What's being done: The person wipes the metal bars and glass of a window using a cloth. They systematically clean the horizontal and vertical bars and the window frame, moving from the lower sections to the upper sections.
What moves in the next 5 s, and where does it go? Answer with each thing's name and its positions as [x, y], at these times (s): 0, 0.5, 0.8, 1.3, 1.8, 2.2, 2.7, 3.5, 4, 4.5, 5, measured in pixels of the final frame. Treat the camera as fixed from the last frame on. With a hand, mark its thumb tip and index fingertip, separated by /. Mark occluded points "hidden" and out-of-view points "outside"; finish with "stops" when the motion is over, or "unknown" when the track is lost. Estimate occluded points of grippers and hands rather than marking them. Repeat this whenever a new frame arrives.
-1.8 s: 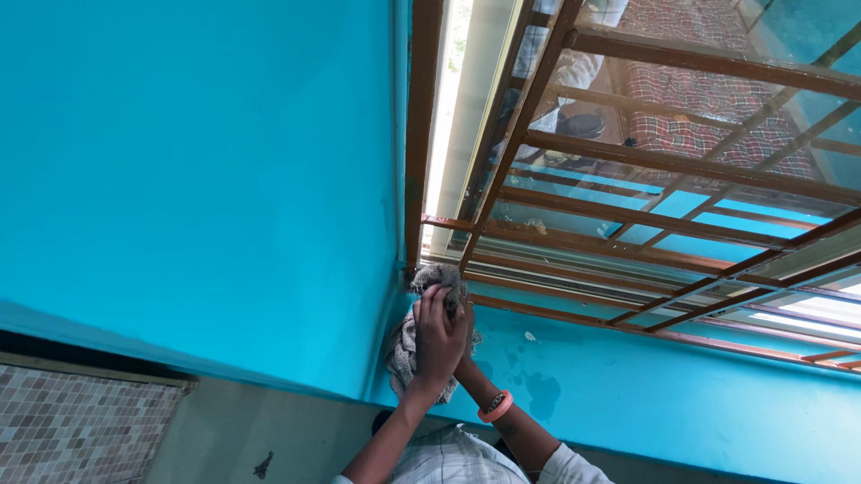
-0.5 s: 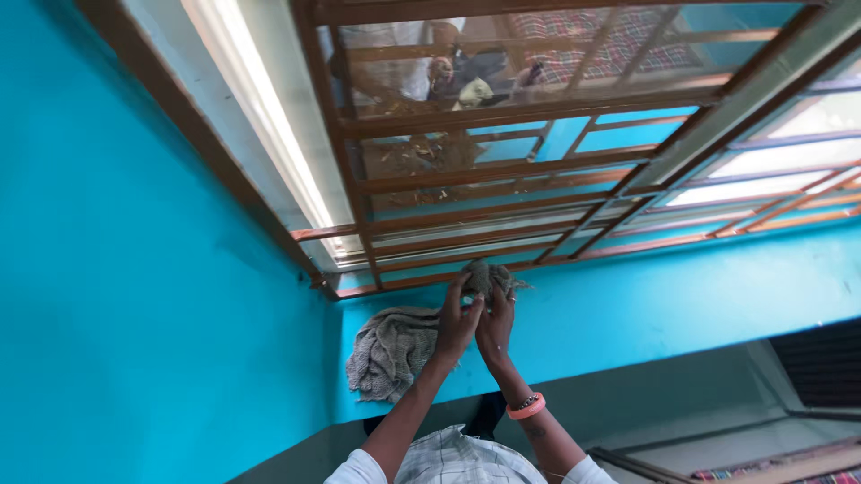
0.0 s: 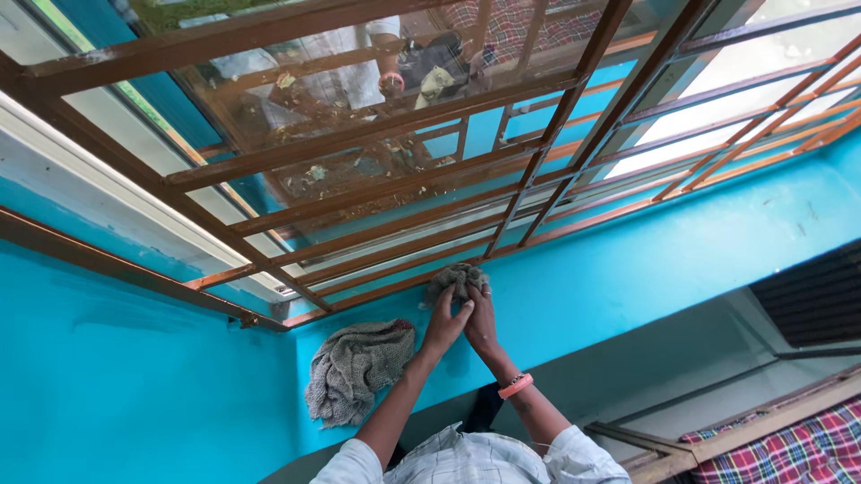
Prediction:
small grey knitted cloth: [459, 281] [488, 213] [476, 251] [476, 254] [467, 279] [503, 211] [513, 204] [508, 229] [507, 253] [511, 248] [561, 223]
left hand: [473, 300]/[455, 278] [494, 257]/[469, 224] [480, 278]/[468, 255] [473, 278]/[458, 257] [474, 292]/[463, 275] [502, 257]/[481, 216] [516, 244]/[498, 211] [501, 241]/[484, 220] [501, 261]/[485, 247] [513, 256]/[495, 246] [570, 247]/[551, 225]
right hand: [460, 298]/[463, 278] [486, 243]/[492, 212] [475, 269]/[484, 243] [469, 274]/[476, 243] [469, 290]/[470, 271] [494, 240]/[511, 203] [498, 229]/[510, 201] [504, 246]/[506, 230] [504, 265]/[508, 250] [514, 264]/[518, 244] [566, 237]/[570, 209]

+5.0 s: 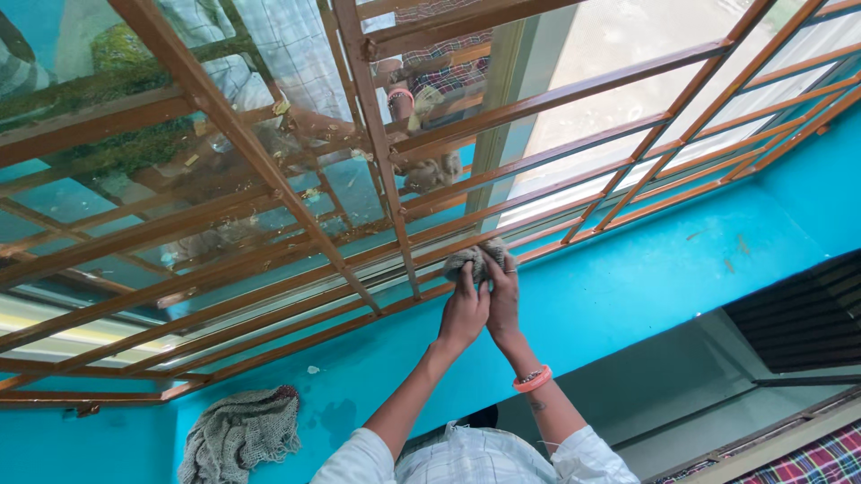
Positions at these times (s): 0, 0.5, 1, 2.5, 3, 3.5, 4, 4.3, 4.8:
small grey knitted cloth: [475, 262] [510, 251] [432, 278] [497, 259] [623, 230] [607, 226] [612, 215] [629, 196] [555, 204]
left hand: [485, 286]/[469, 263] [514, 277]/[504, 263] [450, 300]/[430, 282] [512, 286]/[490, 262] [629, 259]/[627, 229] [616, 247]/[609, 220] [619, 230]/[609, 206] [620, 216]/[604, 195] [556, 222]/[537, 204]
right hand: [478, 277]/[480, 249] [510, 267]/[517, 236] [450, 286]/[435, 256] [511, 281]/[509, 249] [608, 250]/[636, 232] [596, 243]/[605, 225] [603, 228]/[610, 212] [613, 210]/[640, 182] [554, 223]/[562, 201]

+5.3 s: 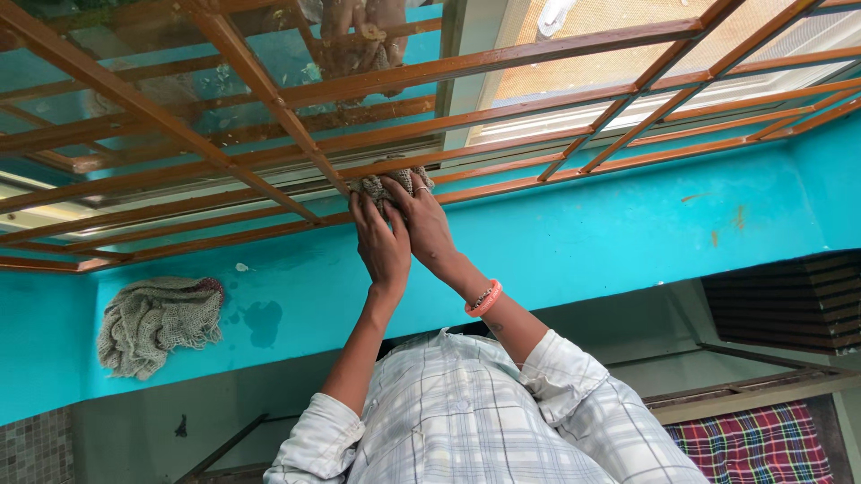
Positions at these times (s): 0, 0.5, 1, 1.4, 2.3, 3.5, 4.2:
small grey knitted cloth: [393, 184] [448, 189] [369, 129] [550, 104] [355, 146] [561, 78] [330, 93]
left hand: [391, 204]/[366, 188] [449, 219]/[421, 185] [369, 167]/[343, 138] [537, 139]/[517, 104] [360, 196]/[307, 160] [543, 125]/[536, 62] [339, 154]/[289, 101]
right hand: [387, 206]/[384, 176] [444, 213]/[452, 182] [363, 164]/[374, 123] [536, 135]/[558, 94] [369, 198]/[365, 168] [539, 122]/[577, 73] [353, 153]/[345, 102]

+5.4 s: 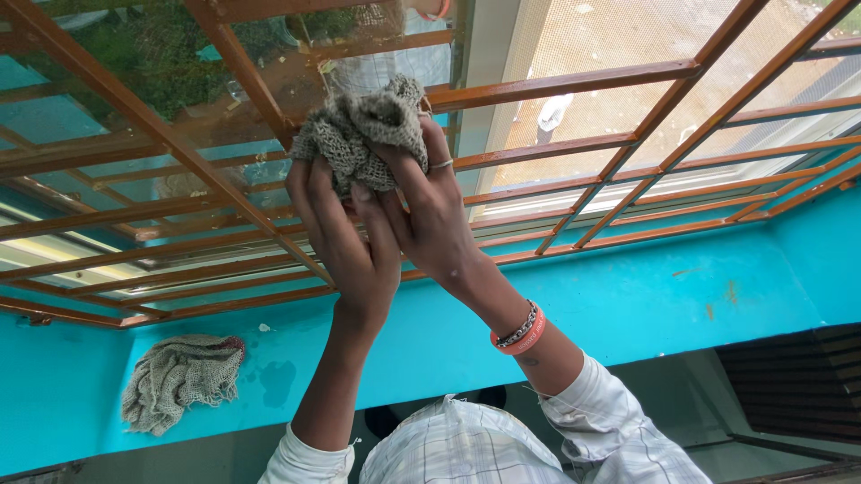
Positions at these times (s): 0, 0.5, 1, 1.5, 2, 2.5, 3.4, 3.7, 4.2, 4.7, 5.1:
small grey knitted cloth: [363, 134] outside outside [413, 5] outside outside [782, 64] [678, 154] [659, 186] [608, 228] [635, 228]
left hand: [356, 187]/[330, 144] [394, 60]/outside [716, 56]/outside [411, 77]/[357, 8] outside outside [722, 167]/[761, 93] [656, 241]/[682, 190] [650, 235]/[675, 177] [589, 271]/[593, 246] [618, 265]/[615, 235]
right hand: [374, 184]/[376, 133] [414, 64]/outside [705, 33]/outside [457, 68]/outside outside outside [689, 114]/[782, 78] [614, 190]/[679, 161] [612, 204]/[681, 185] [599, 247]/[611, 227] [597, 246]/[635, 225]

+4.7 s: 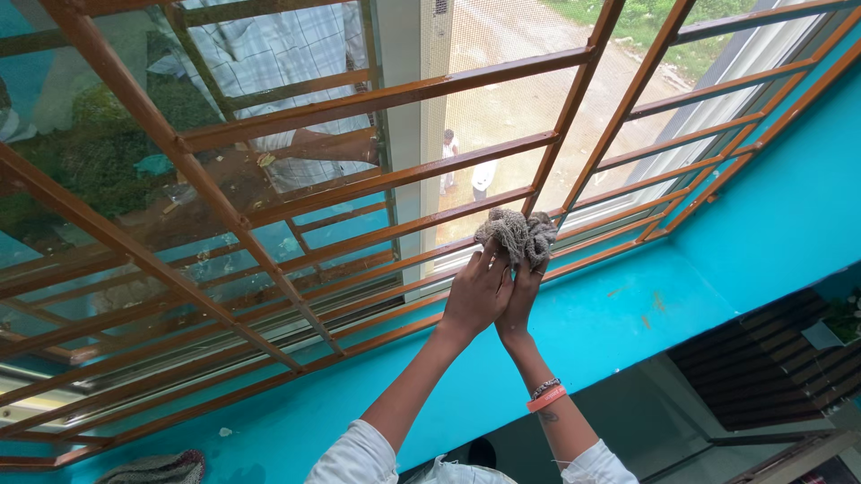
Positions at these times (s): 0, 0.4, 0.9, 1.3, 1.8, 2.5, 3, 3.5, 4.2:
small grey knitted cloth: [517, 235] [535, 230] [555, 196] [562, 194] [565, 191] [588, 212] [599, 191] [669, 170] [624, 185]
left hand: [509, 276]/[507, 253] [530, 264]/[521, 240] [575, 231]/[563, 211] [570, 226]/[559, 211] [572, 230]/[568, 218] [600, 234]/[578, 216] [614, 216]/[601, 192] [676, 198]/[662, 168] [643, 212]/[628, 181]
right hand: [515, 254]/[522, 236] [511, 252]/[534, 227] [565, 210]/[580, 186] [550, 209]/[580, 177] [559, 206]/[572, 182] [616, 210]/[611, 185] [598, 213]/[594, 194] [657, 184]/[659, 163] [616, 205]/[618, 184]

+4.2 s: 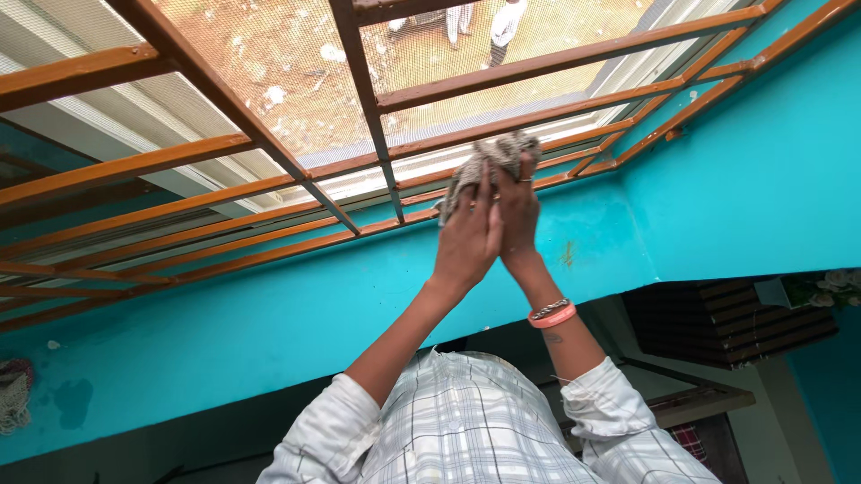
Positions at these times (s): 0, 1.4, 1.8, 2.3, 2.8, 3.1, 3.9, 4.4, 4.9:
small grey knitted cloth: [490, 164] [476, 181] [593, 144] [556, 178] [431, 216] [451, 209] [372, 232] [417, 218] [426, 227]
left hand: [496, 213]/[482, 164] [493, 214]/[464, 177] [596, 176]/[583, 140] [531, 220]/[528, 187] [424, 240]/[412, 229] [458, 231]/[445, 213] [383, 254]/[369, 239] [421, 251]/[416, 223] [446, 243]/[438, 223]
right hand: [485, 186]/[491, 156] [484, 202]/[480, 176] [583, 155]/[598, 136] [518, 197]/[542, 188] [418, 231]/[413, 213] [453, 227]/[457, 209] [382, 257]/[378, 250] [422, 244]/[422, 215] [438, 229]/[433, 206]

